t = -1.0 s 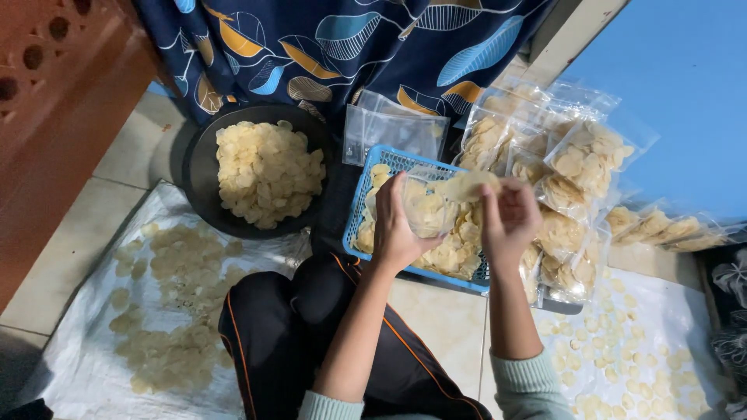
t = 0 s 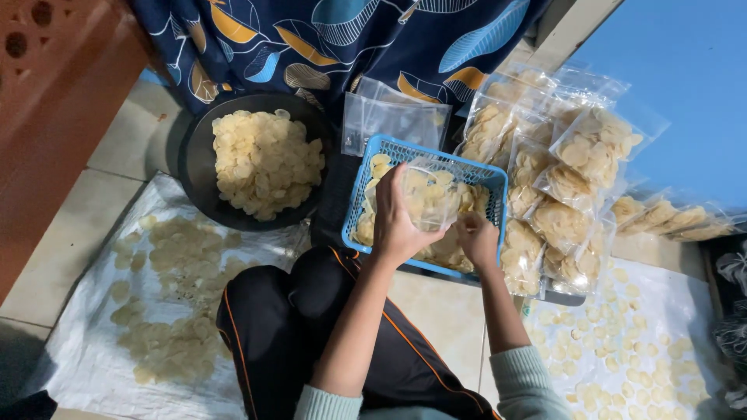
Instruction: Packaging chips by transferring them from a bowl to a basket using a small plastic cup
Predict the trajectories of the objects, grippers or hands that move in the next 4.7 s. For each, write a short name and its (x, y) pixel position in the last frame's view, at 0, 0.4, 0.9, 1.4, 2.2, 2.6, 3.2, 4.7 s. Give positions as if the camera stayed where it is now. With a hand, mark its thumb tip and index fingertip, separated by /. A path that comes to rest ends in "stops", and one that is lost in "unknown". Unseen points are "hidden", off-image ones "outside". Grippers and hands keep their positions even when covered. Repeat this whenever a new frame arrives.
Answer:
clear cup-shaped plastic pouch: (430, 198) (430, 198) (431, 199) (428, 196) (430, 195) (430, 197) (433, 197) (443, 207)
left hand: (444, 226)/(406, 163) (445, 227)/(408, 164) (445, 227)/(410, 164) (441, 230)/(408, 164) (446, 224)/(409, 162) (444, 227)/(410, 163) (448, 229)/(413, 165) (452, 237)/(425, 174)
right hand: (459, 224)/(459, 222) (447, 251)/(447, 241) (495, 194)/(484, 195) (486, 177)/(481, 172) (451, 233)/(455, 234) (449, 250)/(450, 245) (440, 241)/(439, 242) (457, 238)/(454, 234)

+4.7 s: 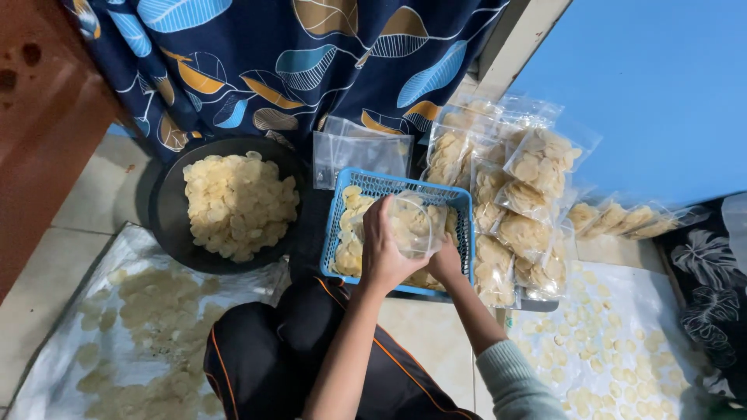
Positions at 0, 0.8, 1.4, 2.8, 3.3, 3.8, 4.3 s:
left hand: (426, 253)/(394, 197) (425, 253)/(392, 195) (429, 251)/(393, 192) (426, 248)/(385, 193) stops
right hand: (434, 255)/(430, 251) (433, 252)/(436, 238) (473, 196)/(498, 183) (437, 258)/(441, 231) (425, 265)/(439, 249) (420, 241)/(429, 220) (428, 241)/(422, 233)

